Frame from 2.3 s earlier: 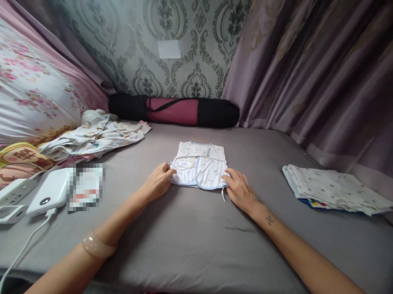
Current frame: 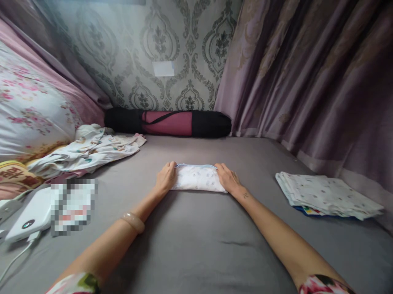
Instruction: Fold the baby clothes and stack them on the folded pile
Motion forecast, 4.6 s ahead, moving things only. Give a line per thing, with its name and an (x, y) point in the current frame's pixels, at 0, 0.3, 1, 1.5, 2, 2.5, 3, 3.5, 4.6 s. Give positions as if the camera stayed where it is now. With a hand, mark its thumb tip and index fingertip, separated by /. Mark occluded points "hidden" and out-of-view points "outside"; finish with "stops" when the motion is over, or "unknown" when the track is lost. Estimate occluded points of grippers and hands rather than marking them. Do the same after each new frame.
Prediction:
left hand: (175, 169)/(177, 168) (175, 168)/(175, 167) (188, 174)/(190, 167) (196, 179)/(194, 170) (193, 178)/(193, 171) (193, 179)/(192, 170) (190, 174)/(189, 167) (190, 177)/(187, 169) (183, 174)/(179, 167)
right hand: (218, 171)/(214, 168) (218, 171)/(217, 165) (208, 173)/(207, 165) (199, 180)/(195, 170) (198, 179)/(195, 170) (195, 181)/(192, 171) (198, 177)/(197, 167) (197, 179)/(197, 170) (208, 174)/(211, 166)

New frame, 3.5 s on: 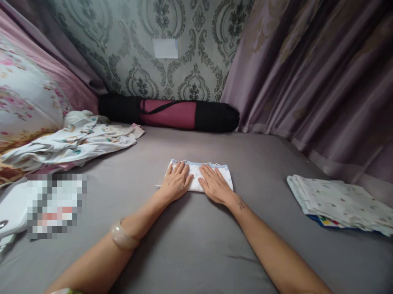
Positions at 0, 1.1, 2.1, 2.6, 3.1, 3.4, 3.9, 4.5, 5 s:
left hand: (192, 176)/(189, 167) (184, 172)/(179, 163) (175, 167)/(178, 160) (172, 165)/(176, 160) (165, 162)/(170, 155) (162, 159)/(167, 154) (157, 154)/(165, 156) (163, 154)/(170, 158) (176, 161)/(177, 157)
right hand: (200, 179)/(200, 168) (212, 174)/(215, 164) (208, 176)/(209, 166) (194, 177)/(194, 167) (183, 176)/(184, 166) (182, 175)/(183, 166) (161, 176)/(166, 164) (179, 178)/(182, 167) (190, 176)/(191, 164)

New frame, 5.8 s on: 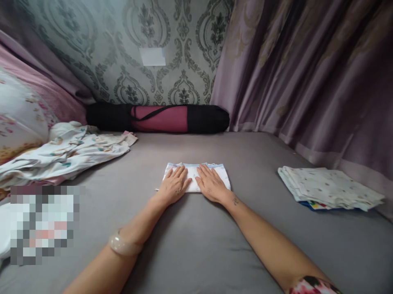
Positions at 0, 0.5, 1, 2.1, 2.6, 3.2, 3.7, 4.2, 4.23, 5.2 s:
white baby shirt with blue trim: (195, 177) (195, 177) (195, 177) (198, 176) (198, 164) (196, 175) stops
left hand: (190, 179)/(188, 170) (183, 171)/(181, 162) (180, 172)/(180, 165) (177, 164)/(178, 162) (171, 162)/(177, 162) (180, 175)/(179, 178) (194, 174)/(192, 165) (184, 172)/(179, 164) stops
right hand: (197, 178)/(197, 169) (206, 171)/(210, 160) (209, 170)/(210, 163) (220, 164)/(215, 160) (225, 165)/(217, 166) (211, 169)/(210, 174) (197, 176)/(195, 165) (207, 171)/(209, 163) stops

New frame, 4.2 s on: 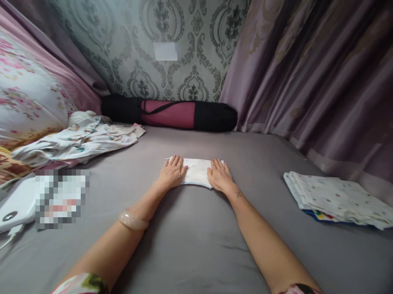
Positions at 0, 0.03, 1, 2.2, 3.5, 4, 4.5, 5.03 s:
left hand: (186, 167)/(182, 159) (185, 167)/(181, 159) (186, 168)/(183, 160) (185, 159)/(187, 156) (161, 152)/(168, 153) (162, 151)/(169, 152) (185, 167)/(187, 165) (188, 168)/(187, 161)
right hand: (209, 169)/(212, 161) (209, 169)/(213, 161) (211, 169)/(215, 161) (193, 169)/(196, 160) (172, 166)/(177, 157) (170, 164)/(173, 156) (192, 168)/(195, 158) (204, 169)/(208, 160)

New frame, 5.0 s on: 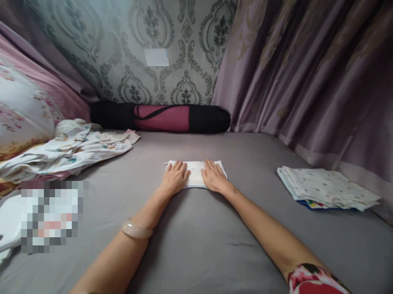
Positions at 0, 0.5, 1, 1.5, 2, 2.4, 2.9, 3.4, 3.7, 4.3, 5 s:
white baby shirt with blue trim: (195, 174) (195, 174) (197, 174) (197, 176) (217, 174) (288, 178) (340, 181) (337, 183) (332, 184) (337, 184) (337, 184)
left hand: (188, 171)/(186, 164) (182, 169)/(178, 162) (171, 168)/(165, 168) (174, 172)/(170, 174) (202, 159)/(198, 158) (268, 165)/(258, 160) (312, 170)/(306, 166) (308, 177)/(306, 173) (307, 181)/(307, 181) (287, 188)/(270, 182) (224, 173)/(218, 174)
right hand: (203, 170)/(206, 162) (208, 171)/(211, 163) (222, 169)/(221, 166) (217, 173)/(219, 175) (239, 173)/(236, 172) (309, 176)/(308, 175) (368, 180)/(358, 176) (364, 177)/(357, 171) (360, 183)/(355, 179) (331, 168)/(329, 170) (315, 170)/(317, 169)

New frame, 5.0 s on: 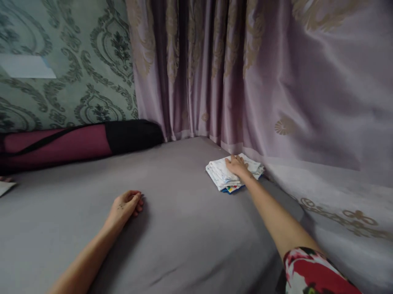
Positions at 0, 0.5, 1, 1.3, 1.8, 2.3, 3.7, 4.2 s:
left hand: (145, 193)/(143, 195) (143, 195)/(141, 196) (142, 196)/(140, 196) (131, 191)/(130, 192) (98, 193)/(102, 191) (43, 201)/(44, 197) unknown
right hand: (227, 159)/(230, 157) (211, 165)/(215, 162) (190, 173)/(190, 163) (147, 188)/(146, 177) (115, 203)/(115, 193) (112, 201)/(115, 192) (112, 200)/(115, 192) (109, 200)/(113, 188)

